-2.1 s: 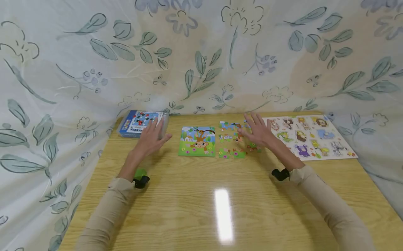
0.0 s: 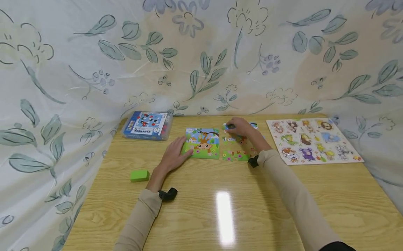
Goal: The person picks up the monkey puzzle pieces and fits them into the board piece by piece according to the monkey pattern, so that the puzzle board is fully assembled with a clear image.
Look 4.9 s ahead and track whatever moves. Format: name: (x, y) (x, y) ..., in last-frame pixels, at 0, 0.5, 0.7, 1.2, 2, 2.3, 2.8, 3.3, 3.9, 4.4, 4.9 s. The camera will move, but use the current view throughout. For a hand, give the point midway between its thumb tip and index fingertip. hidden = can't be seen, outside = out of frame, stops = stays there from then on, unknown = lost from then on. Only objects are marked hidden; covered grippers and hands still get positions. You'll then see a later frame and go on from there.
sky and leaves corner puzzle piece: (227, 126) (227, 127) (227, 126) (228, 126) (227, 126) (227, 125) (226, 125) (204, 124) (191, 132) stops
right hand: (228, 129) (227, 129) (227, 129) (227, 129) (227, 128) (228, 128) (225, 126) (204, 126) (196, 133) (193, 134) (193, 134)

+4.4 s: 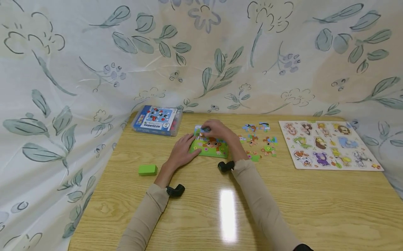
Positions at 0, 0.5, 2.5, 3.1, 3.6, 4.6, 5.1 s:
right hand: (203, 132) (202, 132) (201, 133) (199, 133) (199, 134) (250, 126) (252, 128)

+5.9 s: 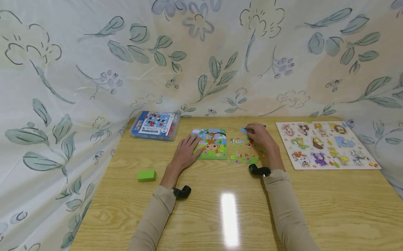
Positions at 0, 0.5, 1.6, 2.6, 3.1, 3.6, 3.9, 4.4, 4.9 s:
tree branch edge puzzle piece: (246, 130) (246, 131) (243, 130) (228, 130) (215, 132) (205, 133) stops
right hand: (248, 130) (248, 132) (248, 133) (233, 131) (222, 135) (210, 135) stops

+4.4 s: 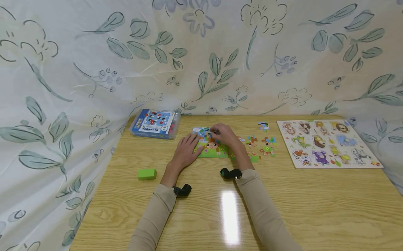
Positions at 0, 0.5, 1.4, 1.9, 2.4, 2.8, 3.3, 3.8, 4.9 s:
right hand: (212, 133) (212, 134) (212, 135) (207, 137) (207, 136) (235, 124) (263, 127) stops

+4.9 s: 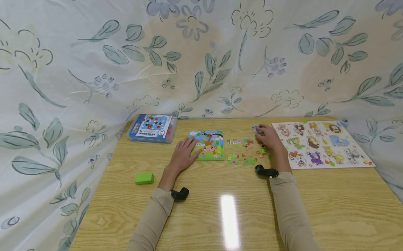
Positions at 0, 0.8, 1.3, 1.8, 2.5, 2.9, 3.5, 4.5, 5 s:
blue branch-tip corner puzzle piece: (258, 129) (257, 130) (254, 125) (252, 125) (221, 132) (216, 134) stops
right hand: (258, 130) (258, 131) (255, 128) (252, 127) (221, 135) (216, 138) stops

